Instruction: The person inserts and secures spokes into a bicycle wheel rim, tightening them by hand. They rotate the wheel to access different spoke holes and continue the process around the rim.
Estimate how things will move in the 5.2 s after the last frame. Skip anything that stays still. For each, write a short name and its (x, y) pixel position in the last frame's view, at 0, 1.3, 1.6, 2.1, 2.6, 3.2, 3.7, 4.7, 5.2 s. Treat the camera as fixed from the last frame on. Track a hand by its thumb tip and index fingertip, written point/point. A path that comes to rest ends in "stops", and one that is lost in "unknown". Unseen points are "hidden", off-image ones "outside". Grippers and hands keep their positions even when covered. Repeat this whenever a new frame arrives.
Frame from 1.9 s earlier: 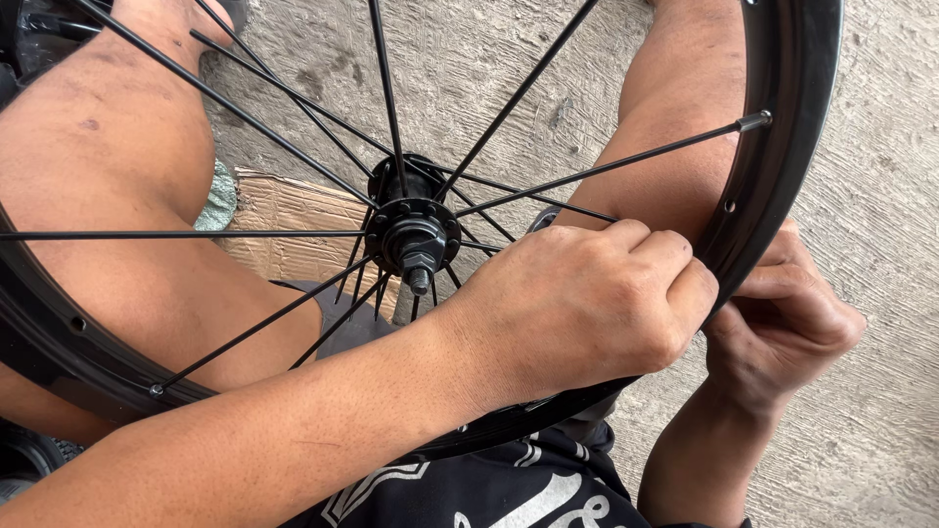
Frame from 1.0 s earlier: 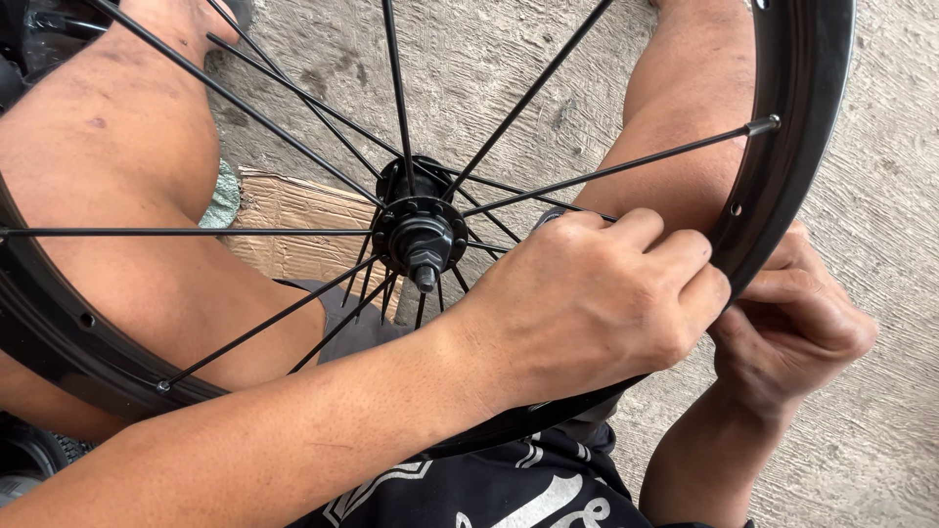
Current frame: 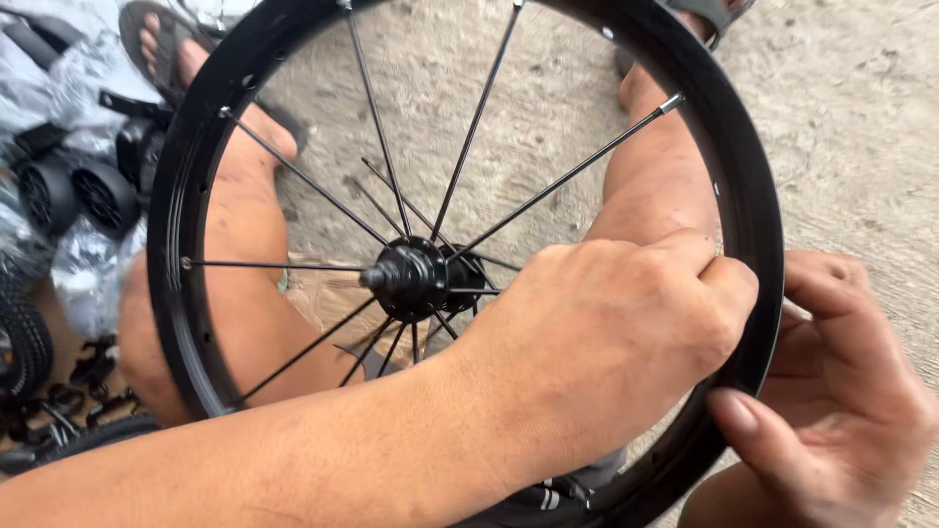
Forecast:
black spoked bicycle wheel: (425, 276) (400, 355) stops
left hand: (703, 320)/(697, 297) (616, 355)/(603, 347) (614, 352)/(604, 343) (613, 349)/(602, 347) (631, 348)/(619, 335) stops
right hand: (723, 385)/(769, 268) (672, 342)/(659, 329) (667, 348)/(658, 330) (667, 347)/(661, 327) (664, 347)/(657, 332) (666, 350)/(659, 331) (668, 351)/(667, 321) (671, 351)/(675, 318) (674, 352)/(677, 318)

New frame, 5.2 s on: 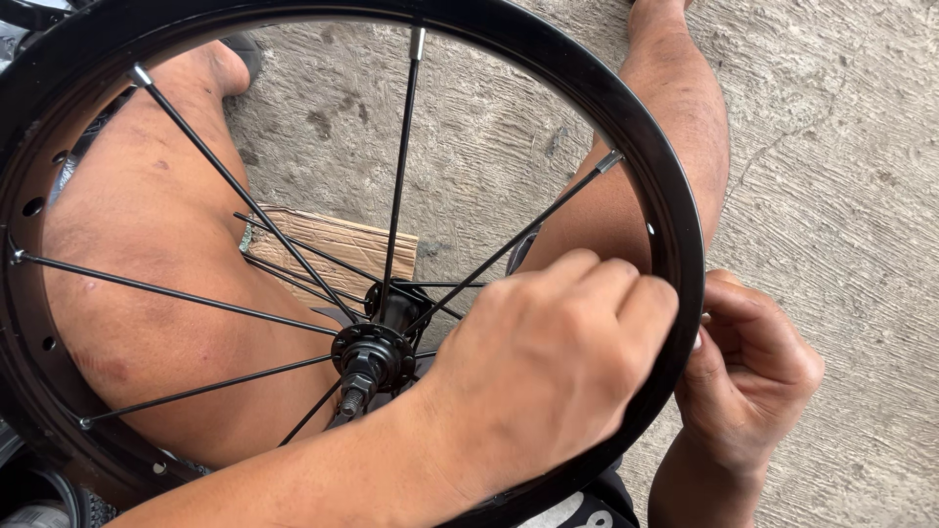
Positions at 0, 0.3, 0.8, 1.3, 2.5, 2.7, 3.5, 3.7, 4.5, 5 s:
black spoked bicycle wheel: (376, 334) (375, 335) (377, 334) (382, 323) (401, 304) (397, 305) (388, 306) stops
left hand: (645, 327)/(630, 320) (636, 330)/(625, 324) (633, 347)/(625, 327) (55, 104)/(75, 104) (487, 491)/(470, 456) (580, 397)/(580, 366) (618, 378)/(598, 359) (612, 377)/(603, 351) (613, 372)/(602, 348) (601, 368)/(592, 346)
right hand: (687, 325)/(692, 286) (689, 326)/(694, 289) (706, 336)/(695, 291) (696, 298)/(678, 283) (676, 149)/(694, 107) (721, 227)/(735, 177) (621, 368)/(633, 343) (617, 369)/(632, 341) (616, 356)/(633, 339) (613, 362)/(634, 343)

